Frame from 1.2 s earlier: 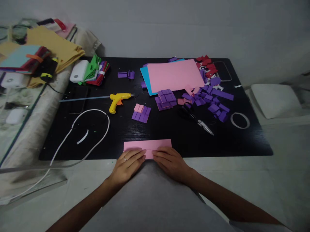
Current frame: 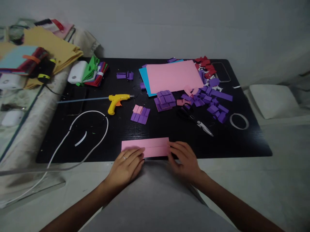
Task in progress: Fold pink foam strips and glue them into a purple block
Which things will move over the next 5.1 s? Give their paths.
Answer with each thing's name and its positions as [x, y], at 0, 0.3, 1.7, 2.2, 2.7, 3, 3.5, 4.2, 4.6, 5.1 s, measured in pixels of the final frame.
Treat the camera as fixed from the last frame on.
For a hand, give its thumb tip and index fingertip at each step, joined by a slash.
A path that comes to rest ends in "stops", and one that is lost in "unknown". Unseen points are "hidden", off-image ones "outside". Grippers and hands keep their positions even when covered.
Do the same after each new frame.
pink rectangular foam strip: [145, 148] [143, 142] [151, 144] [151, 144] [149, 149] [152, 136] [148, 134] [142, 135] [141, 134] [138, 135]
left hand: [142, 159]/[144, 157] [139, 153]/[142, 150] [143, 159]/[144, 151] [142, 160]/[145, 149] [130, 136]/[128, 135] [151, 107]/[148, 104] [144, 108]/[146, 111] [151, 115]/[149, 118] [151, 115]/[147, 118] [149, 114]/[144, 121]
right hand: [168, 152]/[165, 150] [152, 157]/[149, 146] [149, 160]/[144, 151] [163, 159]/[161, 148] [166, 150]/[165, 150] [150, 115]/[152, 113] [150, 112]/[154, 112] [152, 113]/[153, 112] [153, 110]/[153, 112] [150, 117]/[150, 112]

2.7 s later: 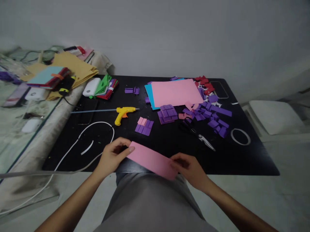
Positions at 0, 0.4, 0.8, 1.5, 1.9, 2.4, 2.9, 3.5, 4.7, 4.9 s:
pink rectangular foam strip: [152, 160] [155, 148] [151, 146] [146, 146] [145, 145] [142, 146] [140, 144] [139, 144] [138, 146] [138, 147]
left hand: [134, 147]/[133, 146] [155, 121]/[153, 117] [148, 121]/[150, 123] [155, 127]/[152, 130] [155, 128]/[151, 130] [153, 127]/[148, 133] [154, 128]/[149, 134] [154, 129]/[151, 135] stops
right hand: [169, 163]/[168, 163] [154, 128]/[156, 126] [154, 125]/[158, 124] [156, 125]/[157, 125] [157, 123]/[156, 125] [155, 129]/[154, 125] [154, 132]/[154, 127] [154, 131]/[155, 129] [153, 132]/[154, 132] [153, 131]/[155, 134]

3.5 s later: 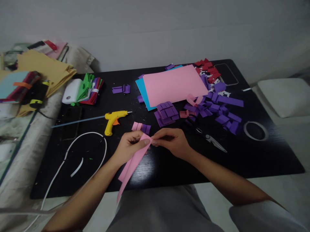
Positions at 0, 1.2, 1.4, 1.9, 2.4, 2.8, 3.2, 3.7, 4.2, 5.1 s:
pink rectangular foam strip: [134, 163] [133, 164] [133, 166] [134, 169] [134, 167] [131, 175] [146, 147] [157, 151] [166, 161] [169, 161]
left hand: [151, 140]/[148, 145] [151, 141]/[147, 145] [152, 142]/[148, 147] [146, 135]/[142, 146] [146, 135]/[145, 142] [149, 144]/[147, 149] [139, 154]/[135, 158] [146, 138]/[140, 138] [155, 138]/[150, 141] [153, 139]/[154, 136]
right hand: [151, 143]/[152, 139] [150, 145]/[152, 142] [150, 144]/[153, 145] [151, 143]/[154, 145] [152, 142]/[154, 144] [150, 146]/[152, 146] [165, 129]/[167, 133] [163, 139]/[161, 130] [152, 135]/[155, 131] [153, 137]/[156, 133]

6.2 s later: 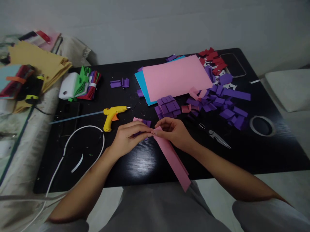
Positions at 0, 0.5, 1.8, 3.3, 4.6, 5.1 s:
pink rectangular foam strip: [173, 159] [173, 161] [172, 163] [150, 176] [153, 177] [153, 177]
left hand: [150, 134]/[152, 131] [150, 132]/[149, 136] [142, 144]/[140, 151] [133, 176]/[134, 169] [148, 185]/[150, 184] [147, 185]/[150, 185]
right hand: [151, 135]/[156, 128] [150, 135]/[154, 130] [151, 144]/[152, 143] [163, 186]/[156, 181] [160, 187]/[156, 183] [159, 186]/[156, 184]

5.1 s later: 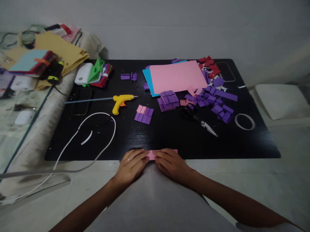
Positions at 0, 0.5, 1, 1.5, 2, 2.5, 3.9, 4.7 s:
left hand: [146, 160]/[149, 160] [147, 159]/[149, 159] [146, 159]/[149, 160] [146, 160]/[149, 160] [139, 160]/[143, 159] [125, 160]/[129, 160] [144, 160]/[149, 155] [140, 159]/[145, 151]
right hand: [156, 161]/[154, 161] [163, 160]/[159, 157] [179, 156]/[175, 155] [157, 164]/[151, 158] [158, 162]/[151, 158] [158, 162]/[151, 157] [159, 161]/[153, 156] [175, 156]/[171, 155]

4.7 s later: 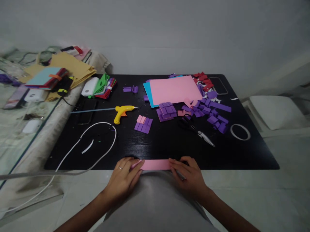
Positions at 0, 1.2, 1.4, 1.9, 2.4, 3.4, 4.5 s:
pink rectangular foam strip: [154, 164] [150, 156] [151, 156] [150, 156] [154, 156] [149, 86] [153, 92]
left hand: [139, 169]/[144, 161] [139, 165]/[142, 154] [139, 165]/[142, 154] [125, 164]/[130, 156] [143, 160]/[143, 154] [150, 88]/[139, 81] [151, 92]/[147, 90]
right hand: [174, 166]/[169, 165] [164, 147]/[165, 152] [168, 147]/[169, 151] [169, 147]/[171, 151] [170, 147]/[171, 151] [154, 85]/[154, 84] [152, 90]/[155, 86]

